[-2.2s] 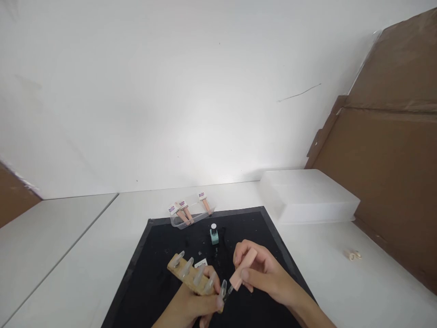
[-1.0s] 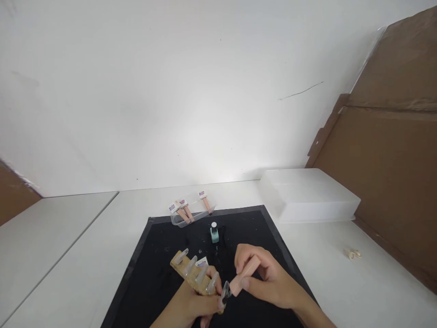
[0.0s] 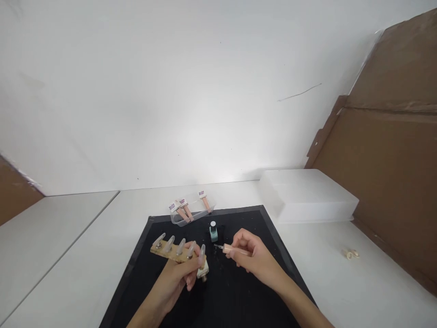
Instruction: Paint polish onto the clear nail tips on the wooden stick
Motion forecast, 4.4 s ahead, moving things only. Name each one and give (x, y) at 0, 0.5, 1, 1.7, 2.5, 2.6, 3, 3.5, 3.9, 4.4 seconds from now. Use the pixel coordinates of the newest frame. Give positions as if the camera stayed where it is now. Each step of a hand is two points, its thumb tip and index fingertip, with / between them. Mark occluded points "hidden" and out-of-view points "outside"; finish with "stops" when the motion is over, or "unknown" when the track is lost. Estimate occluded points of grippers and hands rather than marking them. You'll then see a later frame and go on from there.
wooden stick with clear nail tips: (178, 253) (174, 252) (175, 252) (176, 251) (178, 251) (178, 251) (178, 251) (189, 265) (197, 269) (197, 270)
pink-handled nail polish brush: (231, 251) (223, 285) (219, 285) (216, 286) (213, 289) (213, 289) (223, 277) (240, 250) (236, 260) (237, 261)
left hand: (206, 254)/(198, 260) (199, 248)/(195, 245) (201, 251)/(197, 245) (202, 252)/(198, 247) (203, 254)/(201, 246) (203, 254)/(201, 245) (203, 254)/(199, 250) (217, 280)/(207, 272) (221, 293)/(214, 282) (222, 293)/(214, 283)
right hand: (228, 252)/(236, 251) (219, 289)/(225, 289) (216, 285)/(222, 289) (219, 282)/(220, 287) (220, 285)/(218, 290) (219, 285)/(219, 290) (220, 270)/(227, 271) (237, 248)/(237, 249) (232, 262)/(235, 267) (231, 262)/(239, 274)

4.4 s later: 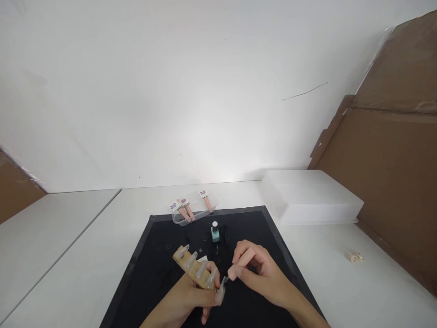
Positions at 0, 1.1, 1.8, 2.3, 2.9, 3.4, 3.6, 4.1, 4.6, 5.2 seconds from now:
pink-handled nail polish brush: (240, 265) (240, 273) (240, 260) (241, 259) (241, 269) (239, 276) (242, 261) (242, 263) (243, 260) (243, 257)
left hand: (224, 298)/(216, 287) (227, 297)/(219, 288) (224, 298)/(220, 292) (226, 296)/(220, 290) (228, 297)/(220, 291) (226, 296)/(219, 289) (227, 296)/(218, 289) (228, 297)/(219, 289) (227, 295)/(219, 287) (218, 292)/(212, 288)
right hand: (234, 266)/(242, 279) (234, 277)/(242, 289) (237, 264)/(243, 271) (237, 266)/(243, 274) (236, 272)/(246, 283) (233, 279)/(244, 291) (234, 263)/(244, 277) (236, 266)/(244, 280) (237, 258)/(243, 272) (240, 256)/(241, 264)

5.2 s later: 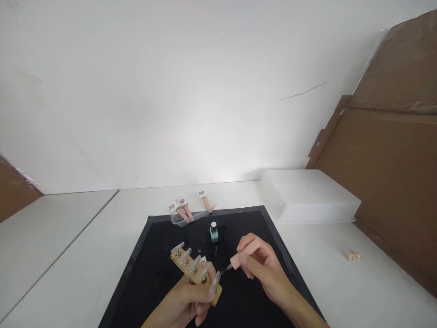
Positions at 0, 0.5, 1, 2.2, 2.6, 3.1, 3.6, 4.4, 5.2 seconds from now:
pink-handled nail polish brush: (243, 256) (243, 252) (241, 272) (245, 264) (245, 261) (245, 266) (241, 279) (244, 270) (245, 268)
left hand: (217, 292)/(211, 288) (212, 294)/(211, 280) (213, 290)/(213, 276) (212, 292)/(211, 279) (212, 293)/(209, 284) (214, 293)/(211, 288) (215, 293)/(213, 288) (213, 293)/(212, 286) (220, 303)/(215, 293)
right hand: (240, 255)/(241, 263) (241, 250)/(240, 257) (237, 273)/(228, 270) (240, 269)/(236, 269) (239, 265)/(237, 267) (239, 272)/(235, 273) (236, 284)/(229, 282) (240, 276)/(233, 277) (238, 271)/(236, 288)

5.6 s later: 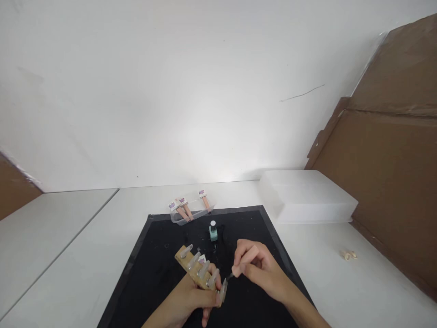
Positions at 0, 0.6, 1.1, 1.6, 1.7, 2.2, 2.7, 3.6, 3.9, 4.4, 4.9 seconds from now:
pink-handled nail polish brush: (243, 262) (239, 276) (239, 277) (239, 275) (243, 261) (245, 257) (244, 260) (244, 264) (240, 260) (241, 256) (241, 256)
left hand: (222, 300)/(218, 289) (225, 301)/(220, 289) (226, 301)/(221, 289) (227, 302)/(221, 290) (226, 303)/(220, 291) (223, 305)/(217, 292) (218, 300)/(213, 289) (214, 293)/(208, 288) (214, 291)/(208, 286) (211, 293)/(206, 286) (213, 294)/(208, 288)
right hand: (235, 266)/(240, 283) (234, 279)/(241, 296) (234, 279)/(237, 292) (232, 278)/(236, 292) (236, 265)/(240, 278) (236, 257)/(243, 277) (238, 260)/(240, 279) (237, 265)/(234, 275) (233, 262)/(230, 269) (234, 258)/(232, 268) (236, 258)/(234, 270)

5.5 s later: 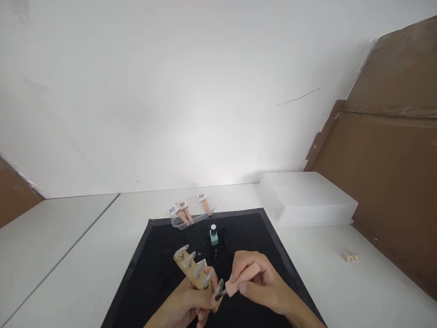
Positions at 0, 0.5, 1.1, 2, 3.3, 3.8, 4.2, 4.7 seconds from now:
wooden stick with clear nail tips: (197, 277) (199, 278) (198, 277) (198, 279) (203, 283) (202, 284) (200, 282) (198, 290)
pink-handled nail polish brush: (241, 281) (240, 283) (242, 262) (244, 267) (246, 264) (247, 274) (247, 260) (250, 254)
left hand: (217, 301)/(213, 293) (217, 304)/(215, 293) (218, 299)/(213, 292) (219, 302)/(217, 294) (227, 311)/(221, 298) (227, 313)/(222, 299) (230, 297)/(221, 292) (225, 291)/(224, 278)
right hand: (236, 284)/(230, 285) (234, 285)/(228, 286) (234, 264)/(236, 278) (238, 270)/(240, 287) (238, 264)/(249, 285) (238, 273)/(248, 294) (239, 257)/(245, 274) (246, 250)/(243, 262)

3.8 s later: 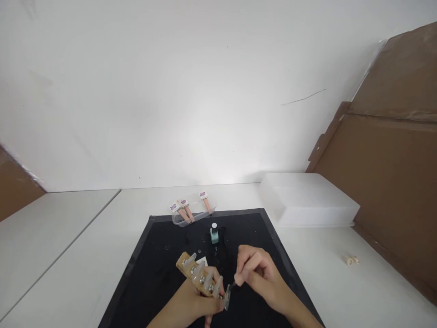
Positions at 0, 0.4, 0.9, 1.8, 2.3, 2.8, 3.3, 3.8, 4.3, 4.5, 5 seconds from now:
pink-handled nail polish brush: (246, 271) (246, 257) (250, 251) (250, 250) (249, 251) (249, 251) (250, 261) (242, 274) (244, 271) (242, 268) (248, 250)
left hand: (225, 307)/(221, 294) (229, 292)/(220, 287) (224, 286)/(223, 274) (216, 285)/(216, 276) (222, 283)/(216, 279) (224, 292)/(220, 282) (223, 287)/(220, 279) (228, 287)/(221, 281) (225, 284)/(220, 279) (225, 286)/(220, 281) (219, 277)/(216, 272)
right hand: (237, 269)/(247, 289) (239, 254)/(244, 270) (246, 247)/(243, 258) (246, 248)/(241, 255) (245, 248)/(239, 256) (245, 248)/(239, 256) (249, 262)/(245, 272) (238, 275)/(236, 289) (241, 272)/(239, 288) (237, 267)/(237, 284) (243, 247)/(243, 259)

